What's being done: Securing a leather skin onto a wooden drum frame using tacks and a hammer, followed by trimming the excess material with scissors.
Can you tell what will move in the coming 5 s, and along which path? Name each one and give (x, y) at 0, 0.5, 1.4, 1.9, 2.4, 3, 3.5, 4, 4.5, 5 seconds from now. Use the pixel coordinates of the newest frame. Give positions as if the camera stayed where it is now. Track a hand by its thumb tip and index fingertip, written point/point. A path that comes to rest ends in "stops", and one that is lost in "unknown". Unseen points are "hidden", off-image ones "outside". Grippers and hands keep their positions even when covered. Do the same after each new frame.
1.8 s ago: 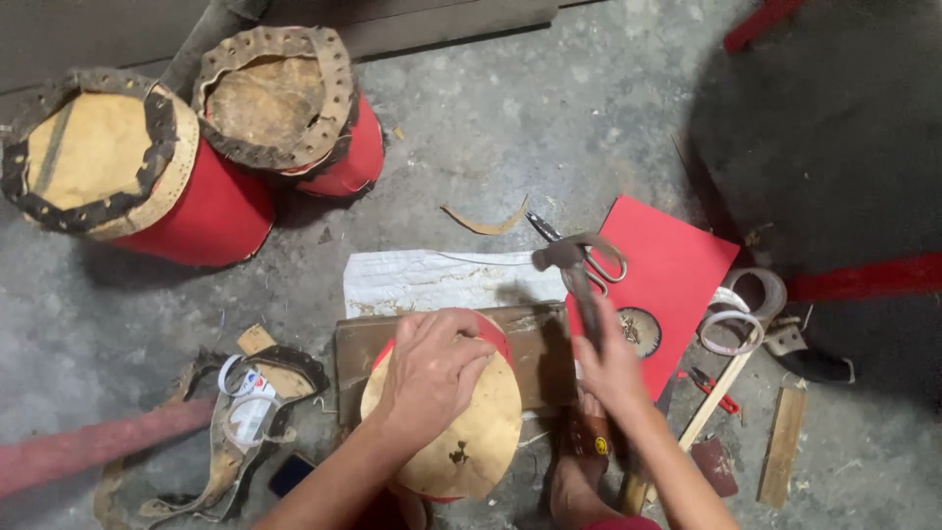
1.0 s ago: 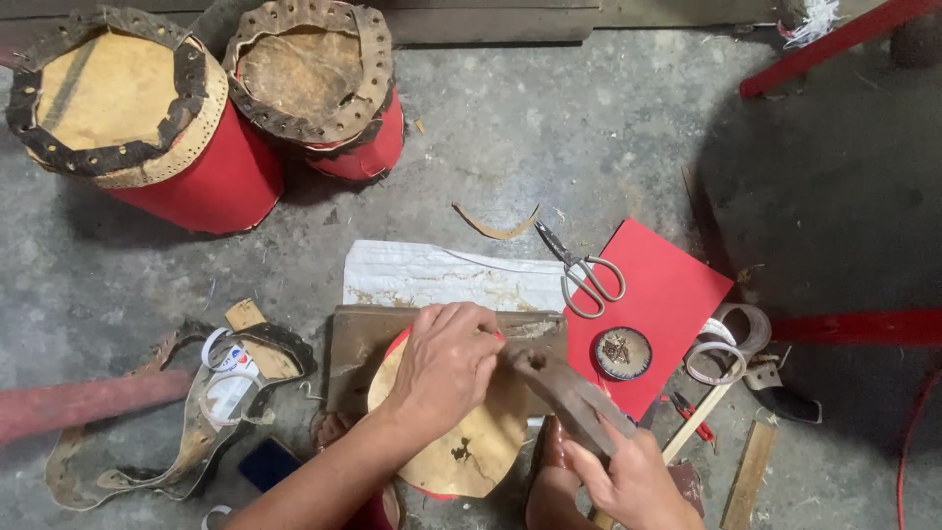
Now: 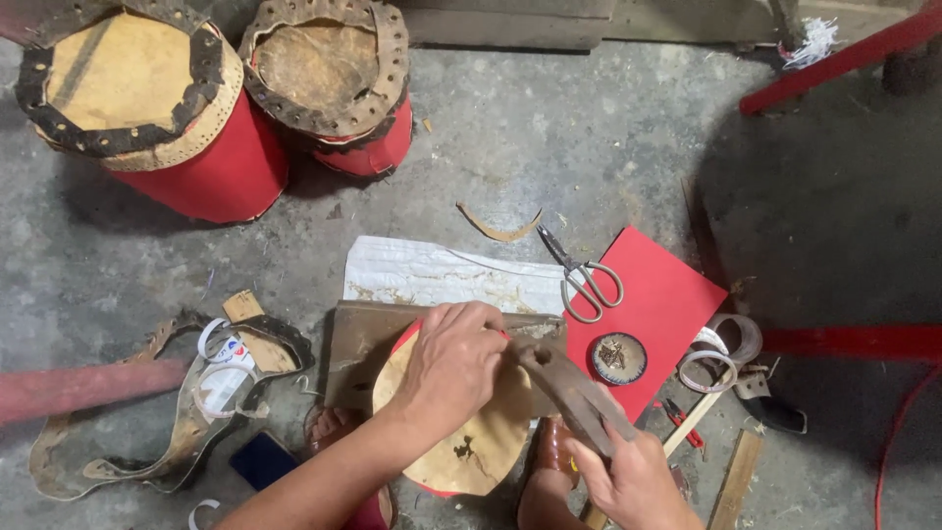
claw hammer: (574, 395) (585, 396) (583, 398) (586, 407) (590, 394) (586, 400) (586, 390) (598, 392) (592, 381) (606, 406)
left hand: (498, 348)/(501, 363) (498, 355)/(501, 356) (506, 350)/(511, 352) (511, 351)/(516, 350) (508, 354)/(511, 350) (479, 346)/(491, 329) (498, 348)/(489, 330) (507, 344)/(484, 330) (500, 342)/(484, 333) (483, 351)/(491, 308)
right hand: (572, 446)/(586, 391) (579, 445)/(588, 404) (581, 449)/(595, 393) (582, 447)/(582, 398) (583, 436)/(578, 387) (576, 444)/(574, 392) (577, 432)/(586, 394) (581, 440)/(590, 392) (580, 426)/(587, 385) (590, 449)/(607, 403)

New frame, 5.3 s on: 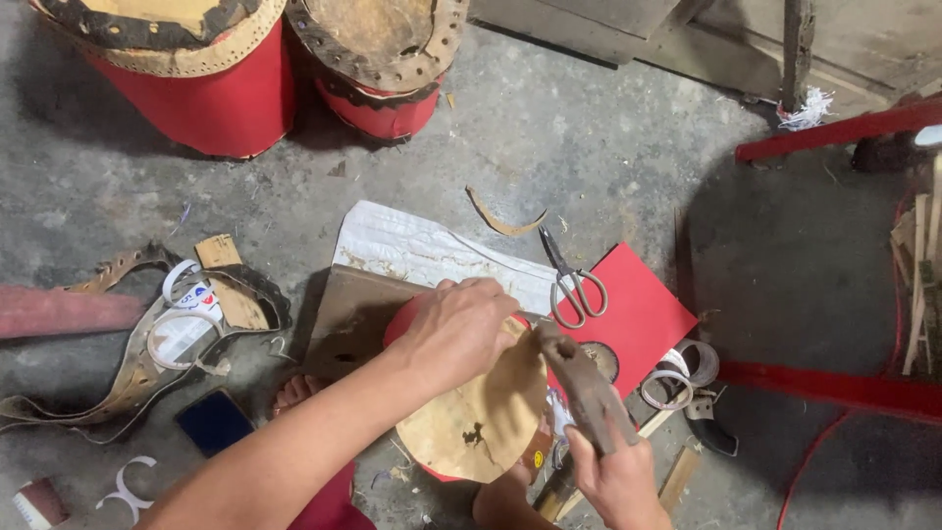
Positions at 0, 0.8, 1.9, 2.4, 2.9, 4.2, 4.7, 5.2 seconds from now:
claw hammer: (589, 390) (616, 403) hidden hidden hidden (604, 498) stops
left hand: (512, 341)/(512, 316) (514, 343)/(510, 319) (461, 315)/(477, 286) (450, 298)/(466, 281) (461, 403)/(469, 383) (477, 468)/(475, 439) (482, 471)/(479, 444) (474, 475)/(482, 454)
right hand: (574, 429)/(588, 385) (589, 441)/(596, 402) unknown

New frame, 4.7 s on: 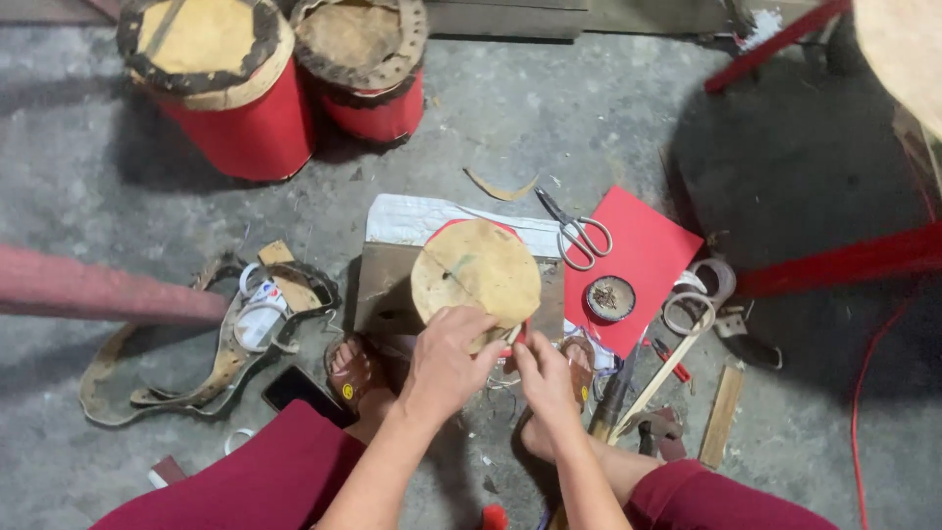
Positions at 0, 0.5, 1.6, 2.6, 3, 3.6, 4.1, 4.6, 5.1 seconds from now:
left hand: (504, 342)/(498, 323) (497, 344)/(500, 327) (501, 354)/(502, 335) (507, 349)/(515, 343) (517, 354)/(516, 339) (514, 348)/(522, 334) (516, 353)/(521, 340) stops
right hand: (518, 345)/(510, 359) (511, 373)/(516, 339) (501, 347)/(510, 332) (511, 324)/(507, 330) (632, 314)/(625, 306) (608, 304)/(605, 299) (610, 307)/(613, 297) stops

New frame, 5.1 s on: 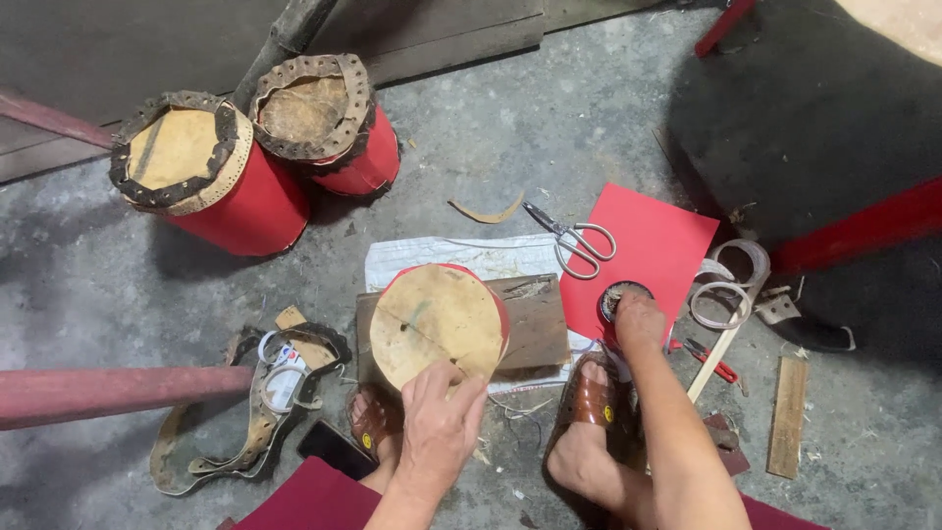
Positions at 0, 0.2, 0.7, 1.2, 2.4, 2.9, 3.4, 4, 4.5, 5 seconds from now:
claw hammer: (712, 438) (712, 438) (712, 438) (712, 438) (712, 438) (712, 438) (712, 438) (712, 438) (712, 438) (710, 467)
left hand: (482, 391)/(480, 389) (481, 389)/(480, 388) (480, 388)/(478, 387) (484, 395)/(478, 388) (486, 383)/(483, 375) (496, 391)/(491, 380) (489, 374)/(490, 379) stops
right hand: (633, 308)/(632, 300) (632, 307)/(633, 299) (630, 304)/(637, 297) (607, 313)/(604, 307) (535, 366)/(532, 361) (503, 375)/(501, 371) (503, 373)/(497, 377) (503, 374)/(498, 366) (501, 373)/(495, 373) (583, 404)/(560, 372)

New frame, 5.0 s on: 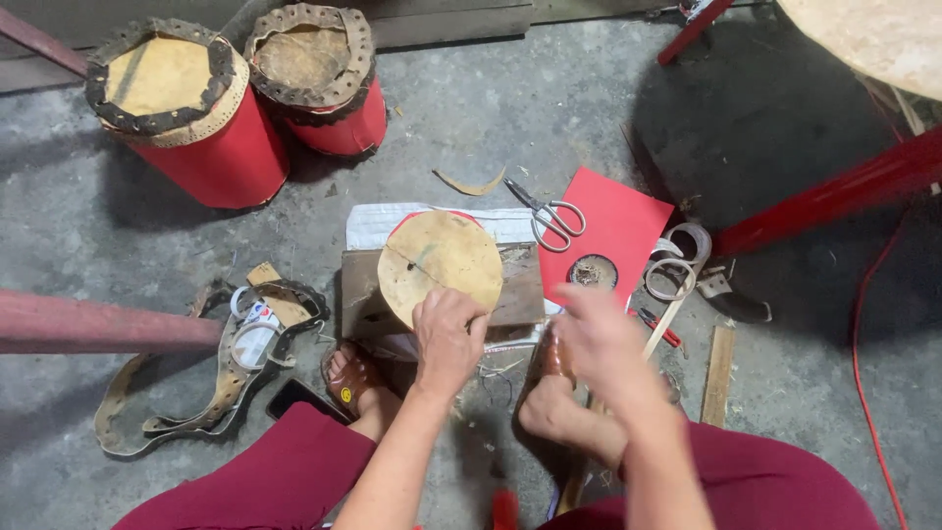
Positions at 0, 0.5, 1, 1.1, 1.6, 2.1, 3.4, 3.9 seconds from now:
claw hammer: (661, 422) (666, 446) (650, 418) (656, 407) outside (531, 339) (537, 333) (520, 342)
right hand: (574, 327)/(556, 300) (668, 415)/(669, 398) (639, 422)/(649, 408) (656, 418)/(661, 409) outside/(903, 456) (526, 374)/(543, 320) (531, 371)/(545, 324) (518, 365)/(521, 314)

